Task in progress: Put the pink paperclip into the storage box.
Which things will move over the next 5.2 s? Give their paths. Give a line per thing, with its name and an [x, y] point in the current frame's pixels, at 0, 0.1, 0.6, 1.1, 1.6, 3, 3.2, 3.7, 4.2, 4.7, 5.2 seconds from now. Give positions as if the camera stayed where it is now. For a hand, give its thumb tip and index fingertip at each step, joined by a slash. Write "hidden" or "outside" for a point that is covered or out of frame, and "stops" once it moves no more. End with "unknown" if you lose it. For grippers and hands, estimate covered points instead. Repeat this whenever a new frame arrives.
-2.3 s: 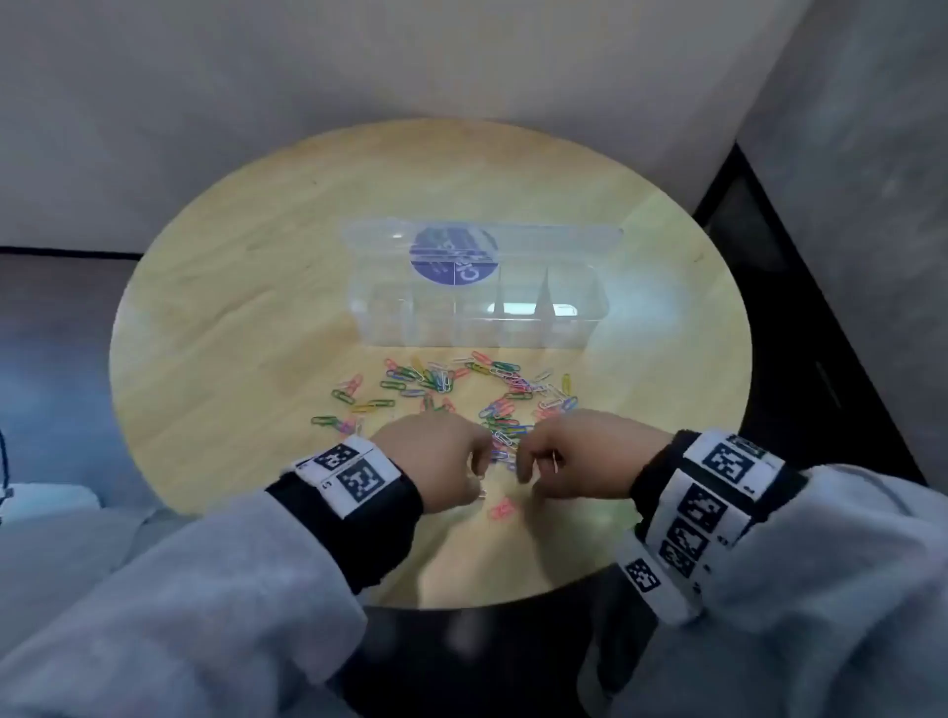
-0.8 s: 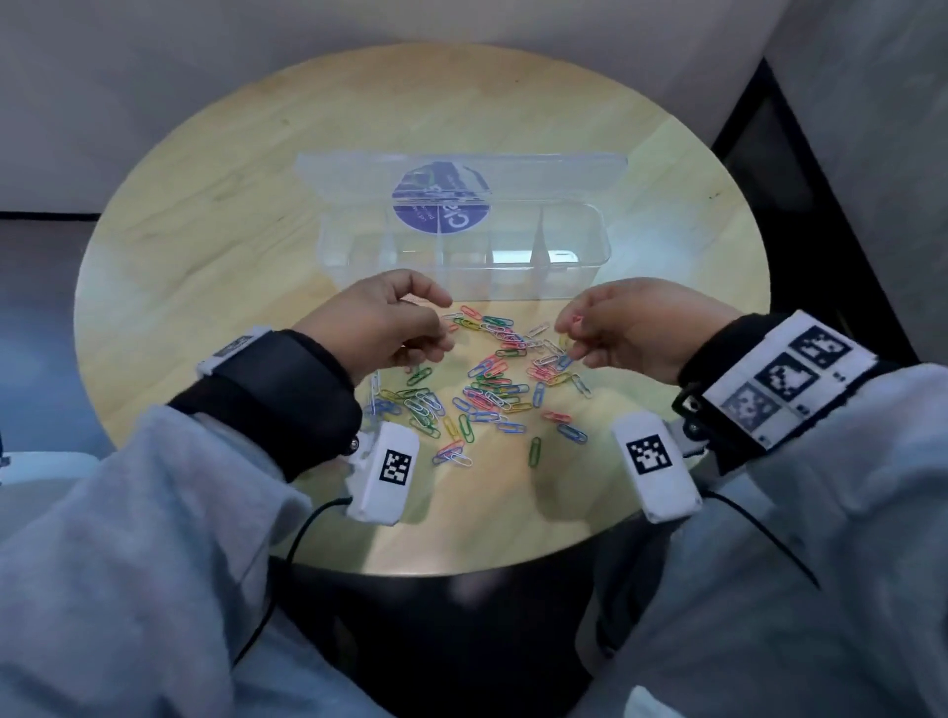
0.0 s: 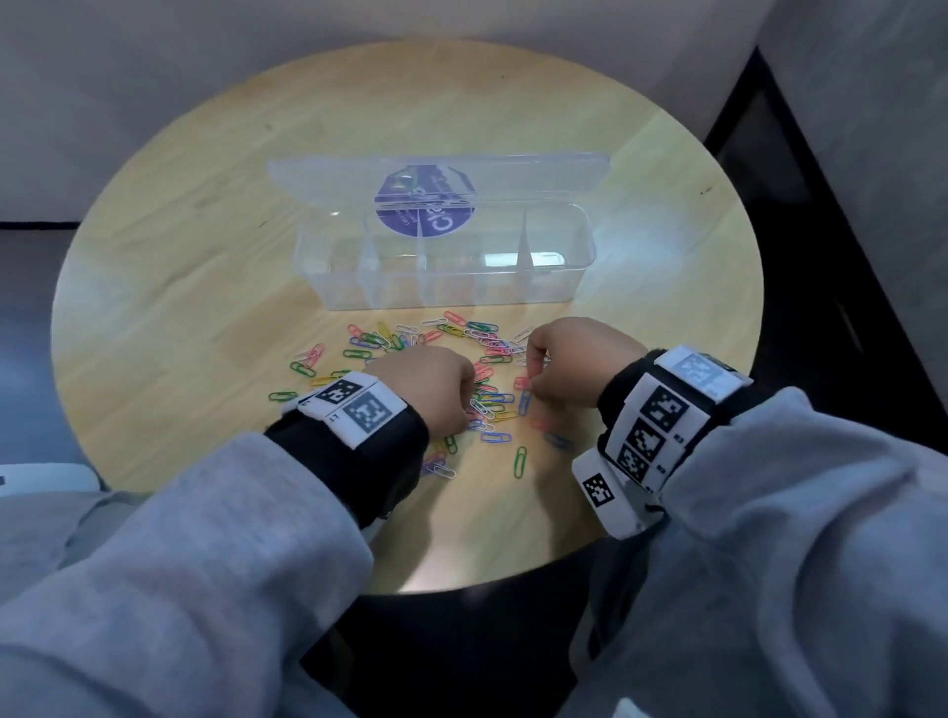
bunch of pink paperclips: hidden hidden hidden hidden [544, 372] [589, 309] [588, 313] [579, 335] [577, 316] [591, 241] [550, 270]
bunch of pink paperclips: hidden hidden hidden hidden hidden hidden hidden hidden [445, 326] [508, 234] hidden
left hand: [466, 405]/[467, 402] [459, 407]/[465, 403] [455, 421]/[451, 413] [476, 420]/[477, 409] [467, 396]/[459, 399] [479, 376]/[484, 374] [477, 381]/[481, 380] [473, 375]/[479, 371] [463, 313]/[461, 308] [520, 218]/[537, 215] [554, 219]/[581, 198]
right hand: [523, 370]/[534, 373] [520, 374]/[530, 372] [529, 391]/[533, 396] [530, 389]/[531, 386] [550, 381]/[545, 391] [576, 284]/[567, 279] [572, 285]/[564, 288] [554, 314]/[546, 323] [562, 282]/[547, 289] [616, 255]/[581, 207] [609, 236]/[589, 211]

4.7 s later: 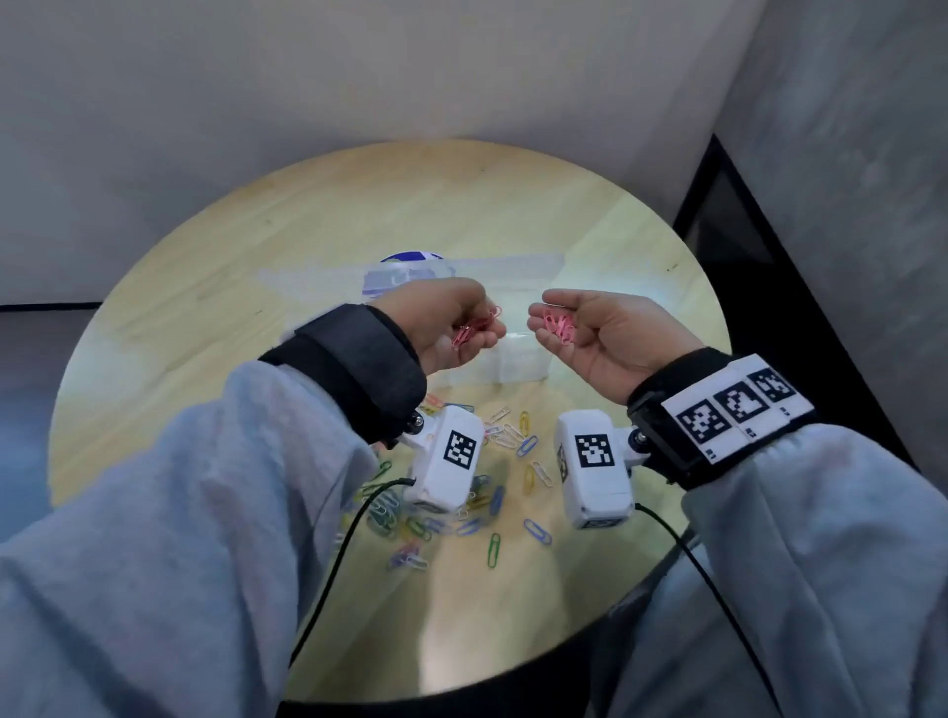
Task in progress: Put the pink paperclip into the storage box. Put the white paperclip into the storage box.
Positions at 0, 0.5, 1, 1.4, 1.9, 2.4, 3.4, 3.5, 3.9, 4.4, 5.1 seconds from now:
bunch of pink paperclips: [558, 324] [523, 353] stops
bunch of white paperclips: hidden hidden hidden hidden [487, 409] [426, 383] [411, 411] [410, 414] [404, 425] [331, 479] [365, 494]
left hand: [481, 314]/[494, 313] [516, 312]/[539, 293] [500, 443]/[498, 403] [506, 432]/[497, 425] [490, 416]/[478, 407] [432, 354]/[457, 354] [490, 442]/[488, 441] [490, 447]/[486, 445] [415, 402]/[429, 416] [357, 452]/[367, 459] [363, 501]/[385, 485]
right hand: [575, 343]/[541, 300] [568, 326]/[546, 305] [541, 476]/[558, 472] [550, 471]/[546, 468] [547, 409]/[530, 408] [524, 412]/[532, 413] [531, 437]/[543, 434] [529, 437]/[543, 432] [532, 412]/[511, 429] [471, 489]/[491, 484] [483, 490]/[475, 492]

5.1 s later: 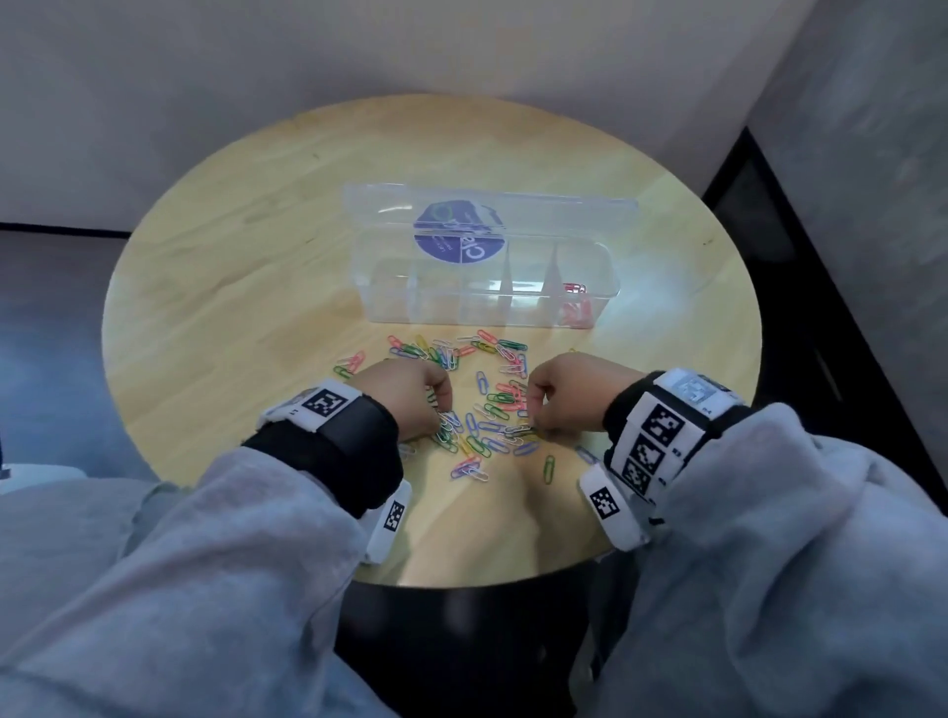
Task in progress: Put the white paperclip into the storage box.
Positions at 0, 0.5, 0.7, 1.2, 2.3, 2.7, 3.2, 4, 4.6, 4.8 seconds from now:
bunch of white paperclips: [436, 408] [452, 421] [457, 413] [433, 360] [430, 368] hidden hidden hidden [443, 376] [435, 352]
bunch of white paperclips: hidden hidden hidden [554, 375] hidden hidden hidden hidden [566, 371] [567, 353]
left hand: [431, 416]/[450, 405] [453, 418]/[449, 413] [468, 412]/[457, 407] [445, 344]/[437, 341] [450, 334]/[476, 358] [484, 413]/[463, 412] [484, 475]/[489, 468] [470, 471]/[474, 466] [461, 354]/[462, 355] [438, 331]/[437, 330]
right hand: [542, 416]/[535, 417] [530, 427]/[520, 423] [521, 410]/[529, 410] [543, 365]/[553, 355] [498, 415]/[498, 416] [531, 396]/[537, 389] [529, 430]/[524, 425] [517, 441]/[504, 440] [539, 368]/[550, 360] [548, 345]/[540, 327]

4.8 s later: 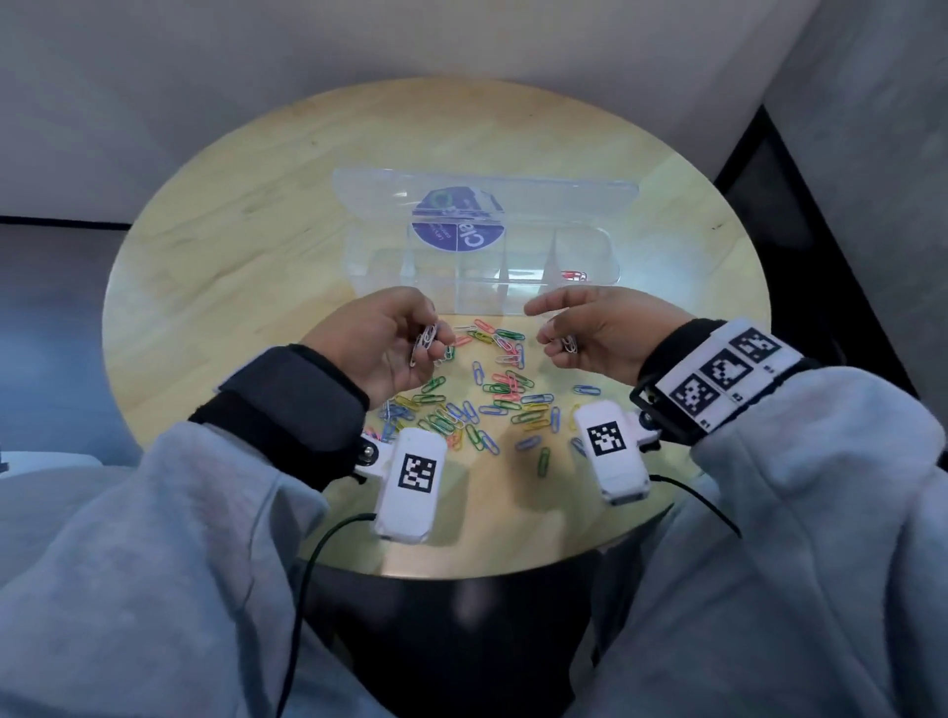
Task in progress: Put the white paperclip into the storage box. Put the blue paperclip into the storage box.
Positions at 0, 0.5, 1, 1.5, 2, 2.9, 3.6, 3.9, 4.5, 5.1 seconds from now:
bunch of white paperclips: [425, 340] [442, 293] [518, 233] hidden hidden hidden hidden hidden hidden hidden
bunch of white paperclips: [567, 342] [568, 293] [524, 280] stops
bunch of blue paperclips: hidden hidden hidden hidden hidden [624, 358] hidden hidden [592, 382] [597, 358]
left hand: [429, 319]/[426, 318] [433, 248]/[464, 252] [536, 186]/[550, 196] [532, 292]/[540, 289] [540, 381]/[549, 373] [533, 395]/[538, 393] [539, 387]/[543, 369] [534, 386]/[534, 380] [501, 372]/[499, 370] [477, 360]/[491, 361]
right hand: [543, 333]/[534, 315] [586, 262]/[552, 261] [580, 218]/[545, 214] [594, 291]/[588, 296] [606, 378]/[592, 372] [629, 357]/[606, 361] [601, 437]/[614, 430] [577, 451]/[603, 439] [590, 390]/[609, 391] [587, 342]/[577, 348]

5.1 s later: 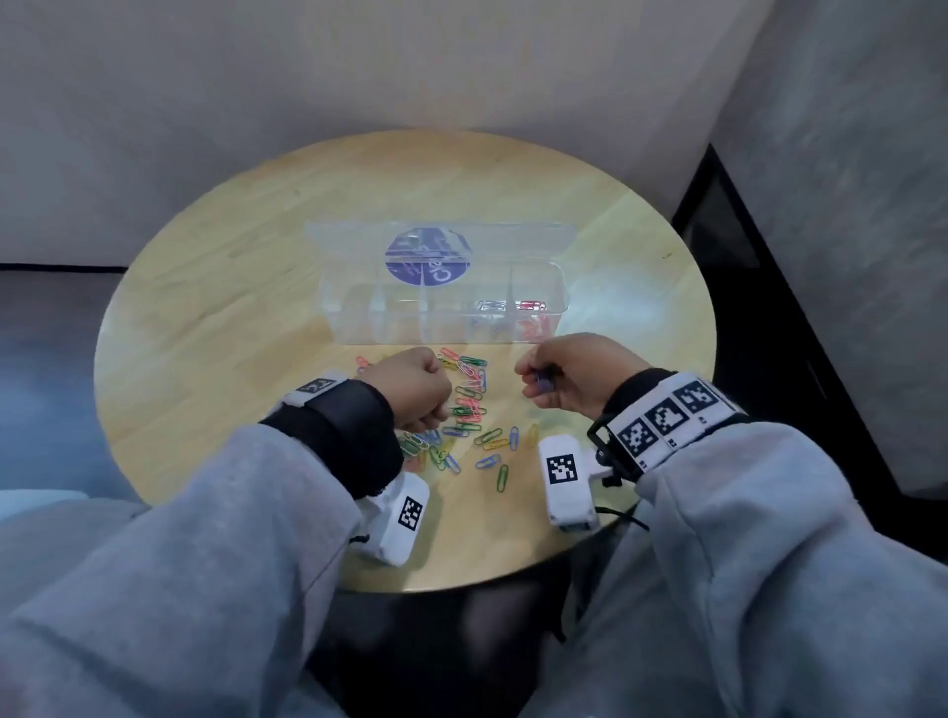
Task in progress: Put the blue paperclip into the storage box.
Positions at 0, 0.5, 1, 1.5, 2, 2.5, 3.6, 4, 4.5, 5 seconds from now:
bunch of blue paperclips: hidden hidden hidden hidden hidden hidden [400, 379] [405, 383] [410, 388] [415, 393]
bunch of blue paperclips: [544, 380] hidden hidden hidden [531, 416] hidden [534, 378] [526, 384] [517, 391] [510, 398]
left hand: [436, 386]/[447, 386] [444, 418]/[453, 421] [454, 429]/[457, 424] [447, 416]/[439, 420] [448, 398]/[448, 393] [457, 465]/[459, 457] [426, 376]/[426, 354] [424, 428]/[442, 421] [432, 431]/[427, 427] [426, 388]/[424, 379]
right hand: [535, 366]/[524, 372] [533, 434]/[515, 421] [512, 443]/[510, 435] [519, 434]/[517, 430] [501, 413]/[505, 408] [486, 467]/[479, 454] [523, 362]/[523, 358] [500, 384]/[496, 388] [507, 397]/[477, 382] [525, 397]/[509, 390]

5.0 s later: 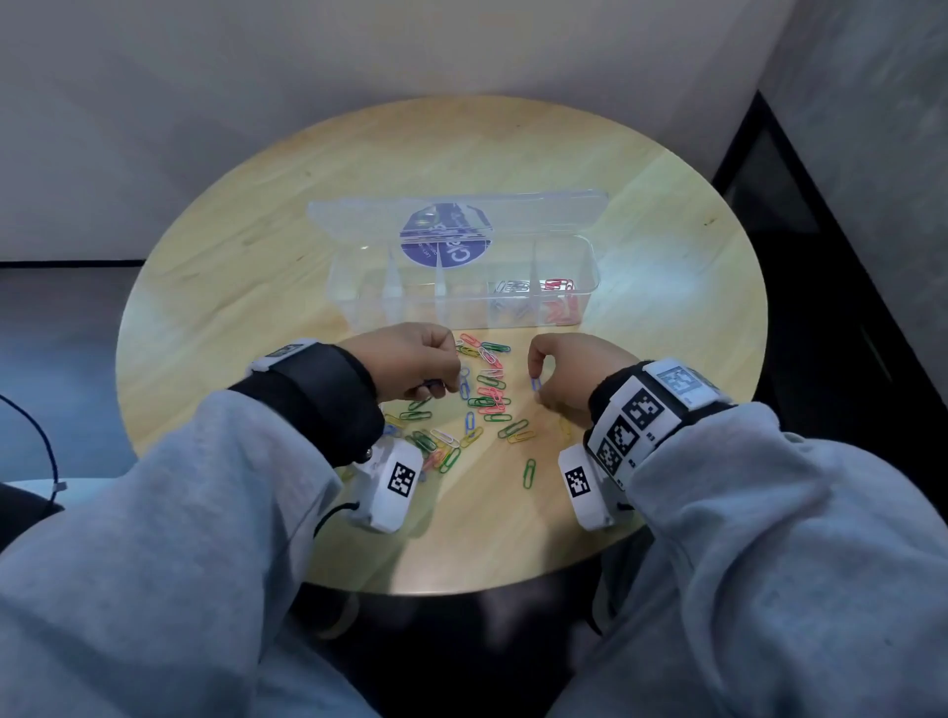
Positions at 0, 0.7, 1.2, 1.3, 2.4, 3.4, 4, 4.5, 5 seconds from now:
bunch of blue paperclips: [434, 385] hidden hidden hidden hidden hidden hidden hidden [432, 351]
bunch of blue paperclips: [536, 386] hidden hidden hidden hidden hidden hidden hidden [557, 344]
left hand: [446, 379]/[442, 370] [475, 405]/[460, 398] [466, 416]/[465, 419] [465, 409]/[461, 409] [446, 376]/[458, 372] [471, 380]/[464, 375] [470, 367]/[460, 362] [460, 361]/[447, 352] [453, 340]/[481, 332]
right hand: [553, 385]/[536, 377] [538, 401]/[535, 396] [550, 406]/[550, 414] [540, 396]/[544, 399] [518, 349]/[501, 350] [510, 376]/[513, 358] [525, 380]/[513, 378] [534, 389]/[528, 388] [531, 345]/[511, 344]

